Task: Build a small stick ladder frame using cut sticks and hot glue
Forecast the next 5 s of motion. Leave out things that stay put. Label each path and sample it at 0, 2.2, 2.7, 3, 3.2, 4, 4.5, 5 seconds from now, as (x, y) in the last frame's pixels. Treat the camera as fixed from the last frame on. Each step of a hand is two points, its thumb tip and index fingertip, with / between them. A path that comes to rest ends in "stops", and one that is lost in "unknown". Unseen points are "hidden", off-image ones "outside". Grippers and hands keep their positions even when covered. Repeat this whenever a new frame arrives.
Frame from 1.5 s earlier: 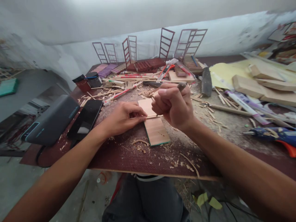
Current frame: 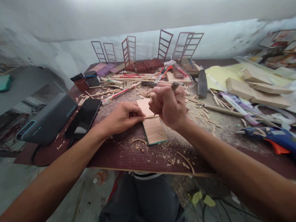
thin wooden stick: (149, 117) (138, 117) (138, 117) (138, 117) (138, 117) (165, 113) (156, 107) (155, 108)
slim metal chisel: (169, 95) (161, 100) (160, 98) (160, 100) (164, 100) (232, 64) (172, 88) (172, 88)
left hand: (145, 119)/(146, 121) (210, 90)/(179, 99) (203, 87)/(176, 98) (196, 84)/(175, 97) (217, 83)/(186, 93) (146, 112)/(147, 116) (151, 110)/(148, 110) (152, 112)/(150, 114)

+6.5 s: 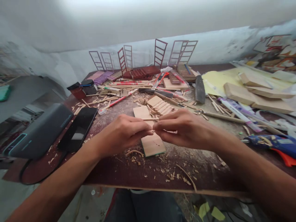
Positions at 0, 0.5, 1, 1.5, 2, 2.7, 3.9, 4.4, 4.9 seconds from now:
thin wooden stick: (153, 129) (146, 122) (147, 121) (149, 116) (150, 115) (150, 117) (146, 119) (150, 110) (146, 108)
thin wooden stick: (151, 120) (151, 120) (149, 119) (150, 115) (151, 113) (152, 115) (160, 108) (156, 107) (154, 107)
left hand: (151, 134)/(147, 136) (145, 124)/(147, 124) (142, 121)/(139, 123) (148, 118)/(143, 123) (149, 116)/(147, 117) (149, 119)/(146, 123) (149, 122)/(148, 128) (157, 89)/(154, 98) (151, 97)/(154, 97)
right hand: (158, 133)/(160, 139) (163, 107)/(160, 106) (153, 118)/(156, 122) (153, 118)/(157, 122) (153, 116)/(155, 117) (155, 117)/(158, 125) (164, 107)/(162, 110) (161, 110)/(150, 95) (158, 111)/(153, 111)

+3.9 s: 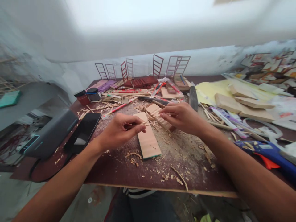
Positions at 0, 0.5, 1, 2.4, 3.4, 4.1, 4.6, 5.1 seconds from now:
thin wooden stick: (143, 124) (147, 117) (144, 115) (142, 102) (146, 108) hidden hidden hidden
thin wooden stick: (156, 115) (151, 115) (150, 114) (162, 98) (152, 100) (154, 108) (158, 112) (154, 114)
dark sandpaper strip: (145, 99) (145, 99) (145, 99) (156, 101) (152, 124) (151, 121) (149, 121) (148, 122)
left hand: (146, 127)/(145, 132) (154, 100)/(151, 106) (148, 106)/(151, 105) (143, 112)/(143, 114) (151, 122)/(151, 122) (145, 125)/(143, 128) stops
right hand: (160, 114)/(159, 116) (157, 117)/(147, 104) (154, 117)/(149, 117) (164, 102)/(166, 104) (146, 107)/(154, 113) (147, 112)/(155, 119) (149, 117)/(163, 122) (148, 117)/(157, 123)

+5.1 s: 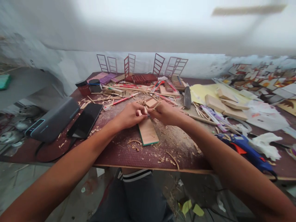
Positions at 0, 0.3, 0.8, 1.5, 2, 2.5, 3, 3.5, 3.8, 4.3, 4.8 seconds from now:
thin wooden stick: (156, 106) (156, 106) (155, 106) (158, 102) (157, 105) (156, 107) (156, 106) (153, 106) (259, 148) (277, 167) (169, 99)
right hand: (149, 109)/(157, 115) (150, 109)/(160, 114) (150, 109)/(159, 115) (151, 109)/(159, 115) (151, 109)/(158, 116) (150, 110)/(158, 117) (148, 110)/(158, 115) (143, 113)/(155, 120) (250, 151)/(243, 144) (260, 169)/(254, 158) (168, 112)/(169, 103)

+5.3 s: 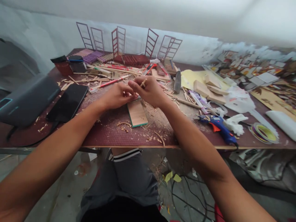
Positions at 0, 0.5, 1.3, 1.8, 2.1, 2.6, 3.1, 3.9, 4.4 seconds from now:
thin wooden stick: (143, 83) (143, 82) (146, 77) (144, 81) (146, 82) (145, 83) (145, 85) (152, 81) (153, 76)
dark sandpaper strip: (137, 97) (140, 96) (141, 97) (141, 96) (142, 97) (140, 97) (139, 97) (141, 92) (134, 96)
left hand: (138, 98)/(134, 101) (138, 99)/(132, 98) (137, 98)/(133, 100) (139, 98)/(136, 101) (139, 98)/(137, 101) (139, 98)/(136, 101) (138, 98)/(135, 101) (143, 90)/(142, 89) (136, 102)/(137, 98)
right hand: (125, 83)/(138, 93) (131, 74)/(137, 92) (132, 75)/(140, 92) (134, 75)/(143, 93) (137, 77)/(144, 94) (136, 78)/(145, 93) (134, 78)/(141, 95) (150, 56)/(150, 78) (150, 56)/(147, 82)

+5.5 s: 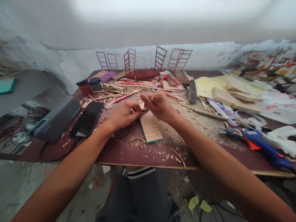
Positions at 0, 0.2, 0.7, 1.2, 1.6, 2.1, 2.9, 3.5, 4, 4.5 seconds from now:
thin wooden stick: (152, 99) (151, 99) (153, 100) (150, 98) (153, 95) (153, 99) (159, 96) (151, 101) stops
right hand: (139, 95)/(147, 109) (138, 96)/(146, 109) (143, 93)/(151, 106) (140, 94)/(153, 104) (143, 94)/(153, 104) (142, 95)/(151, 106) (149, 93)/(158, 105) (141, 97)/(150, 108) stops

